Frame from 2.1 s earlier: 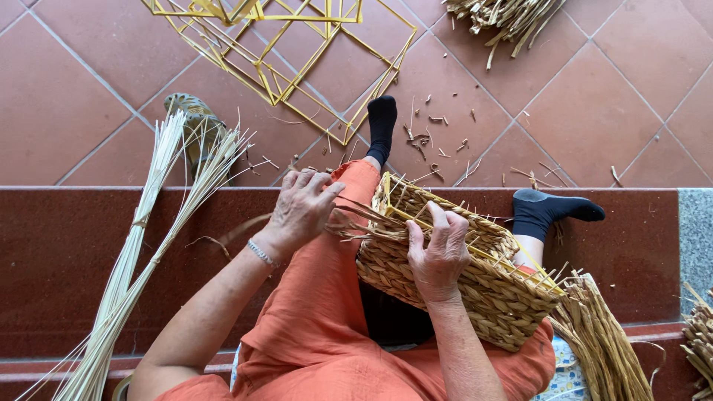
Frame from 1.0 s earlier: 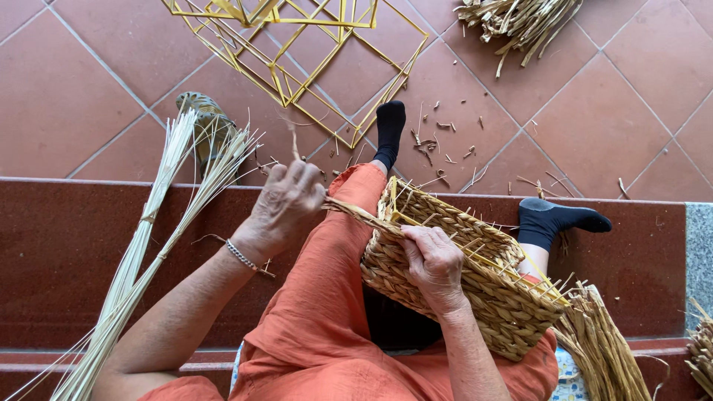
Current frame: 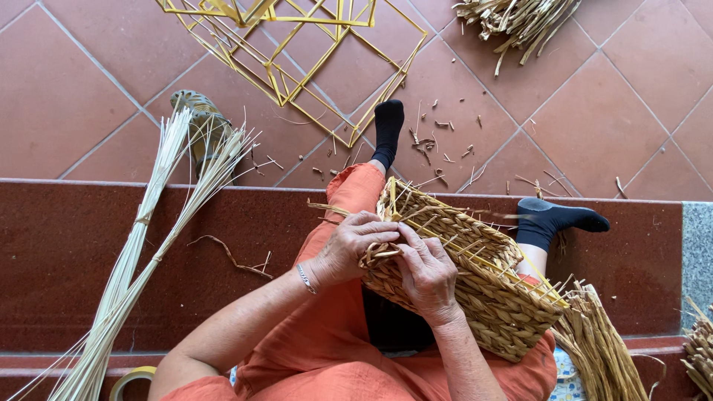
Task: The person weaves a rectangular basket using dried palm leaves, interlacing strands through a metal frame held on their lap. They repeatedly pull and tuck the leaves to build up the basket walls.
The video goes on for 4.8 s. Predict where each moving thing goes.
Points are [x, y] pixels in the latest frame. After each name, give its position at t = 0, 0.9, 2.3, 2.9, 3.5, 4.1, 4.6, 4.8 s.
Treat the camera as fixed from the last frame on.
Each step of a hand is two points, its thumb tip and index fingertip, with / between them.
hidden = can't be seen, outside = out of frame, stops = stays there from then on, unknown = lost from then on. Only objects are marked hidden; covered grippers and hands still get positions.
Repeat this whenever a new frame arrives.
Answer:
dried palm leaf weaving strands: [368, 223] [376, 236] [358, 215] [393, 214] [372, 229] [360, 232] [368, 237] [368, 232]
left hand: [386, 255]/[397, 233] [392, 218]/[399, 217] [299, 188]/[292, 191] [389, 211]/[390, 205] [394, 217]/[398, 219] [393, 217]/[402, 219] [393, 212]/[396, 214] [375, 201]/[380, 203]
right hand: [397, 252]/[399, 240] [395, 249]/[397, 240] [435, 245]/[437, 227] [420, 230]/[436, 221] [400, 227]/[403, 218] [388, 234]/[397, 221] [407, 243]/[420, 220] [425, 244]/[439, 225]

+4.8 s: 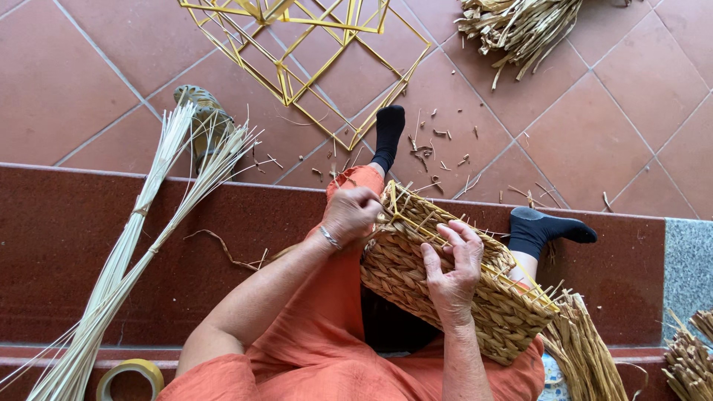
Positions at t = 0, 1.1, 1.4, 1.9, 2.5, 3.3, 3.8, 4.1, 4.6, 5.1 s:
woven rectangular basket: [458, 274] [459, 276] [458, 274] [457, 274] [455, 273] [439, 316] [453, 352] [446, 344] [438, 335] [452, 351]
dried palm leaf weaving strands: [368, 234] [367, 214] [363, 218] [368, 213] [368, 204] [428, 335] [449, 381] [457, 390] outside outside
left hand: [376, 203]/[380, 206] [352, 193]/[356, 184] [339, 205]/[344, 201] [371, 228]/[366, 223] [348, 183]/[351, 173] [375, 317]/[368, 262] [408, 351]/[443, 338] outside [501, 376]/[513, 362] [472, 383]/[516, 374]
right hand: [425, 247]/[440, 228] [410, 225]/[409, 210] [396, 219]/[397, 210] [401, 220]/[398, 212] [394, 209]/[406, 213] [528, 351]/[537, 348] [512, 391]/[532, 377] [508, 380]/[522, 377] [518, 381]/[517, 368] [510, 385]/[516, 378]

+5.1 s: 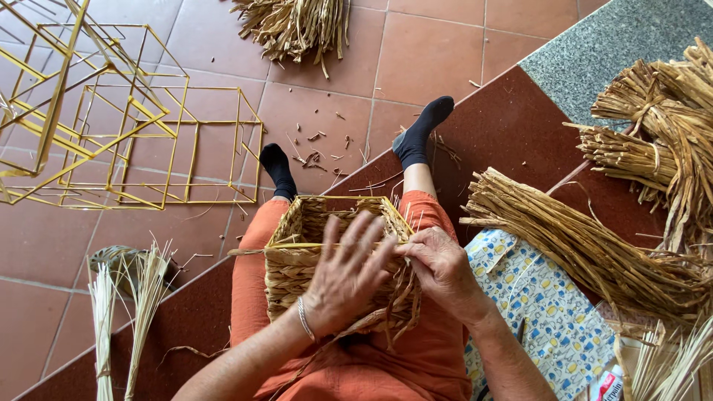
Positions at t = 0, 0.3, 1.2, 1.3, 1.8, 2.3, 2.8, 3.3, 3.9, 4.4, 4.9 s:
dried palm leaf weaving strands: [396, 290] [391, 279] [352, 272] [351, 270] [364, 261] [380, 251] [390, 270] [387, 271] [387, 269] [400, 259] [421, 266]
left hand: [385, 277]/[392, 242] [361, 265]/[367, 252] [364, 307]/[369, 277] [350, 307]/[359, 277] [329, 259]/[344, 227] [370, 258]/[369, 244] [381, 272]/[393, 257] [373, 287]/[388, 265] [386, 258]/[403, 253] [378, 236]/[376, 241] [359, 241]/[364, 242]
right hand: [406, 255]/[400, 246] [402, 246]/[406, 245] [414, 273]/[397, 253] [406, 279]/[393, 256] [397, 268]/[396, 254] [396, 265]/[396, 252] [402, 279]/[399, 265] [396, 280]/[393, 268] [395, 283]/[397, 271] [406, 268]/[417, 259] [418, 270]/[423, 253]

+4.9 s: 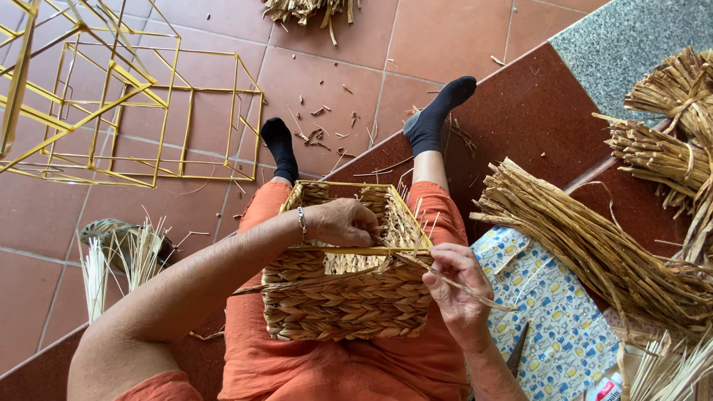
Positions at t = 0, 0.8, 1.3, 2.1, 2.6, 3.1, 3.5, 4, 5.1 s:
dried palm leaf weaving strands: [429, 270] [372, 229] [398, 253] [367, 266] [375, 261] [387, 271] [377, 280] [378, 267] [390, 255]
left hand: [363, 236]/[368, 237] [337, 170]/[324, 160] [372, 245]/[370, 244] [360, 253]/[353, 250] [348, 246]/[355, 238] [370, 281]/[368, 273] [423, 374]/[432, 349] [414, 360]/[416, 342] [368, 249]/[368, 240]
right hand: [426, 276]/[432, 258] [416, 262]/[419, 238] [413, 260]/[423, 235] [367, 288]/[361, 267] [385, 293]/[384, 284] [410, 285]/[397, 279] [390, 283]/[391, 281] [407, 259]/[417, 258] [417, 258]/[441, 274]

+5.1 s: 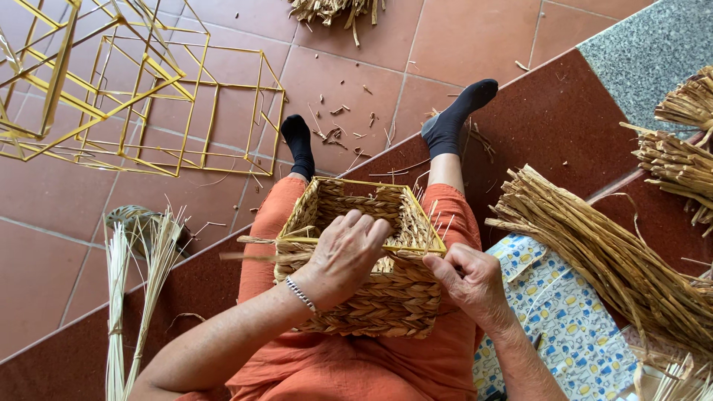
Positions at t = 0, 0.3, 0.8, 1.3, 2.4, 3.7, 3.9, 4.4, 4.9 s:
dried palm leaf weaving strands: [401, 256] [412, 262] [405, 268] [402, 269] [421, 257] [432, 244] [436, 242] [436, 251] [415, 260]
left hand: [379, 249]/[380, 240] [383, 261]/[395, 243] [387, 255]/[407, 237] [407, 249]/[415, 237] [415, 248]/[425, 236] [435, 215]/[423, 218] [439, 214]/[432, 226] [429, 265]/[423, 257] [426, 318]/[448, 288]
right hand: [429, 260]/[453, 279] [420, 279]/[439, 293] [410, 286]/[427, 294] [406, 290]/[423, 296] [414, 288]/[430, 271] [435, 264]/[438, 266] [435, 265]/[439, 264] [440, 269]/[437, 258] [427, 254]/[432, 248]

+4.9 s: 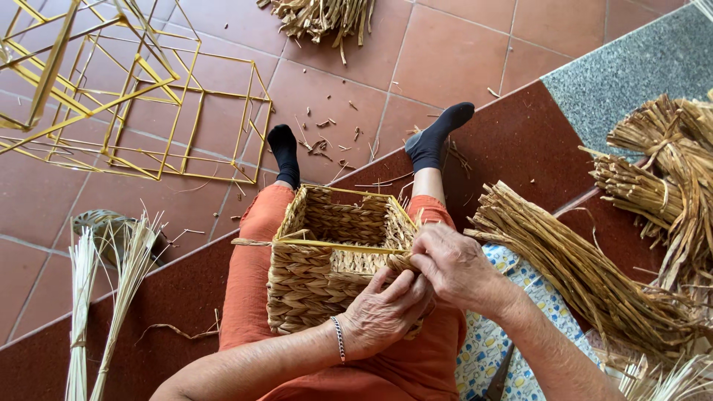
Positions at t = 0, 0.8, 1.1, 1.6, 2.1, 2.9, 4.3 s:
dried palm leaf weaving strands: [403, 263] [414, 268] [423, 272] [437, 273] [440, 278] [425, 267] [428, 285]
left hand: [412, 319]/[433, 289] [401, 255]/[395, 253] [402, 255]/[394, 254] [403, 256]/[421, 249] [395, 260]/[423, 254] [414, 276]/[419, 261] [409, 263]/[404, 260]
right hand: [415, 257]/[419, 252] [426, 288]/[440, 298] [448, 274]/[455, 275] [412, 290]/[428, 271] [414, 301]/[413, 276] [431, 261]/[433, 256] [432, 292]/[439, 286]

